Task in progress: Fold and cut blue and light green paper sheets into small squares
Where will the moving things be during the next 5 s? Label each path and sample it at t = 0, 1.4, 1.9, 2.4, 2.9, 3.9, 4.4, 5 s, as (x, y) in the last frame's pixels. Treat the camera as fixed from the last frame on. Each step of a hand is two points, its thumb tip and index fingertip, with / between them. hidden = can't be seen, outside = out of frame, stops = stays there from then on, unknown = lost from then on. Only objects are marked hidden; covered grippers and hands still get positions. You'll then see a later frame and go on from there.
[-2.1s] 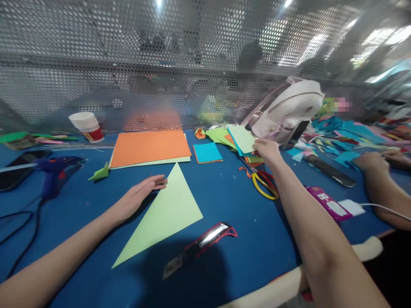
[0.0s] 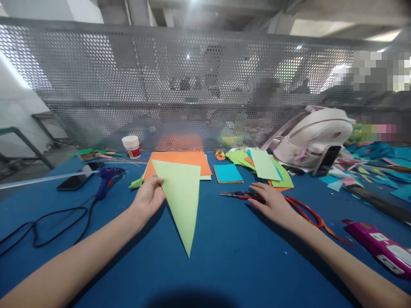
light green square paper sheet: (182, 195) (199, 220) (202, 220) (204, 221) (210, 238) (206, 238) (210, 238) (210, 240)
left hand: (167, 181)/(168, 168) (177, 225)/(180, 202) (181, 222)/(181, 200) (177, 221)/(178, 205) (176, 228)/(179, 230) (167, 224)/(175, 224) (171, 234)/(183, 219) (172, 253)/(193, 257)
right hand: (248, 197)/(245, 189) (224, 210)/(227, 213) (222, 214)/(220, 206) (228, 217)/(228, 216) (233, 219)/(231, 220) (236, 222)/(230, 223) (238, 231)/(228, 230) (244, 234)/(235, 238)

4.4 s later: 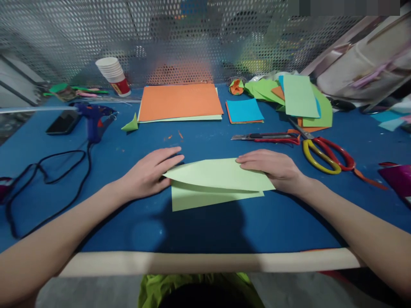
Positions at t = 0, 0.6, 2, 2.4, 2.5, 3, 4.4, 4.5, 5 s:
left hand: (172, 176)/(184, 162) (175, 191)/(197, 195) (177, 199)/(190, 198) (178, 198)/(192, 198) (178, 199)/(192, 199) (176, 198)/(194, 200) (187, 203)/(178, 210) (196, 206)/(181, 208) (210, 193)/(202, 199)
right hand: (248, 173)/(237, 171) (255, 175)/(244, 179) (262, 182)/(249, 183) (261, 184)/(251, 183) (261, 184)/(251, 183) (261, 185)/(251, 184) (256, 187)/(248, 186) (252, 186)/(248, 187) (241, 178)/(254, 187)

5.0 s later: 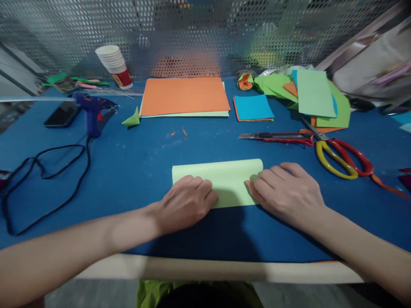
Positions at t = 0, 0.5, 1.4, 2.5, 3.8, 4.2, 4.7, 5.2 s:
light green square paper sheet: (220, 183) (221, 176) (220, 181) (216, 183) (212, 185) (212, 184) (209, 136) (218, 168)
left hand: (216, 195)/(207, 201) (222, 210)/(230, 207) (210, 194)/(222, 179) (214, 195)/(215, 168) (190, 195)/(185, 163) (186, 176)/(183, 156) (175, 122)/(187, 126) (211, 159)/(212, 156)
right hand: (250, 180)/(263, 191) (222, 215)/(209, 179) (200, 228)/(206, 170) (206, 215)/(214, 168) (231, 191)/(234, 158) (236, 171)/(227, 154) (237, 146)/(242, 146) (238, 139)/(240, 146)

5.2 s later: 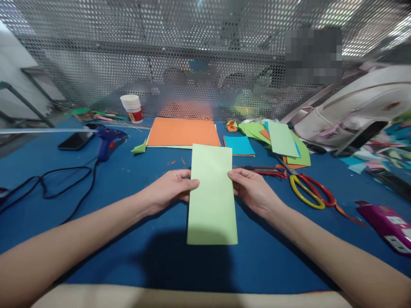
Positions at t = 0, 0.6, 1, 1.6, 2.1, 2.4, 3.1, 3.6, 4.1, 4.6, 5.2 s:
light green square paper sheet: (212, 192) (210, 187) (206, 191) (206, 193) (206, 191) (207, 192) (192, 194) (198, 190) (195, 196) (188, 197) (186, 192)
left hand: (207, 184)/(208, 182) (204, 183)/(208, 183) (201, 182)/(206, 182) (201, 186)/(201, 179) (201, 188)/(202, 179) (202, 191)/(203, 179) (188, 191)/(194, 170) (194, 185)/(191, 170) (192, 191)/(195, 177) (182, 185)/(189, 170) outside/(204, 232)
right hand: (227, 171)/(229, 175) (219, 179)/(218, 185) (216, 185)/(220, 197) (219, 188)/(212, 186) (219, 191)/(213, 181) (218, 191)/(212, 184) (223, 187)/(221, 176) (217, 187)/(219, 184) (227, 185)/(224, 187) (264, 174)/(255, 163) (198, 266)/(186, 210)

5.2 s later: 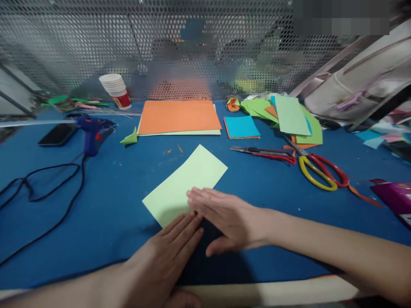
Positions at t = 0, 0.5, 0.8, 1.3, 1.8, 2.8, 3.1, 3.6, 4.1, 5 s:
light green square paper sheet: (185, 186) (183, 190) (185, 184) (187, 177) (188, 176) (190, 174) stops
red and black utility knife: (265, 153) (265, 153) (265, 153) (265, 153) (265, 153) (262, 153) (259, 154) (245, 156) (249, 156) (252, 151)
left hand: outside/(207, 231) outside/(209, 244) (171, 218)/(181, 219) (197, 220)/(198, 196) (165, 258)/(169, 212) (186, 193)/(187, 182) (204, 174)/(200, 156) (205, 173)/(201, 159) (202, 162)/(200, 148) (202, 155)/(207, 148)
right hand: (203, 262)/(186, 204) (214, 206)/(203, 180) (218, 187)/(213, 182) (203, 219)/(196, 189) (212, 225)/(205, 187) (268, 159)/(260, 147) (267, 160)/(258, 152) (254, 162)/(243, 153) (258, 162)/(248, 152) (262, 159)/(254, 149)

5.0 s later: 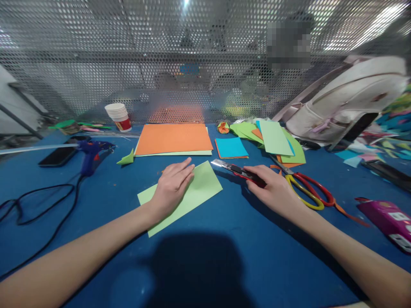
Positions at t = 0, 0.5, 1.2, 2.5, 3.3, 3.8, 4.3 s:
red and black utility knife: (239, 172) (240, 172) (242, 185) (242, 191) (242, 195) (242, 203) (240, 204)
left hand: (192, 175)/(197, 169) (194, 179)/(200, 178) (199, 182)/(207, 174) (198, 200)/(207, 183) (195, 195)/(206, 184) stops
right hand: (248, 179)/(241, 170) (249, 180)/(241, 170) (253, 186)/(239, 181) (254, 194)/(239, 187) (253, 200)/(239, 190) (254, 210)/(242, 199) (253, 210)/(240, 200)

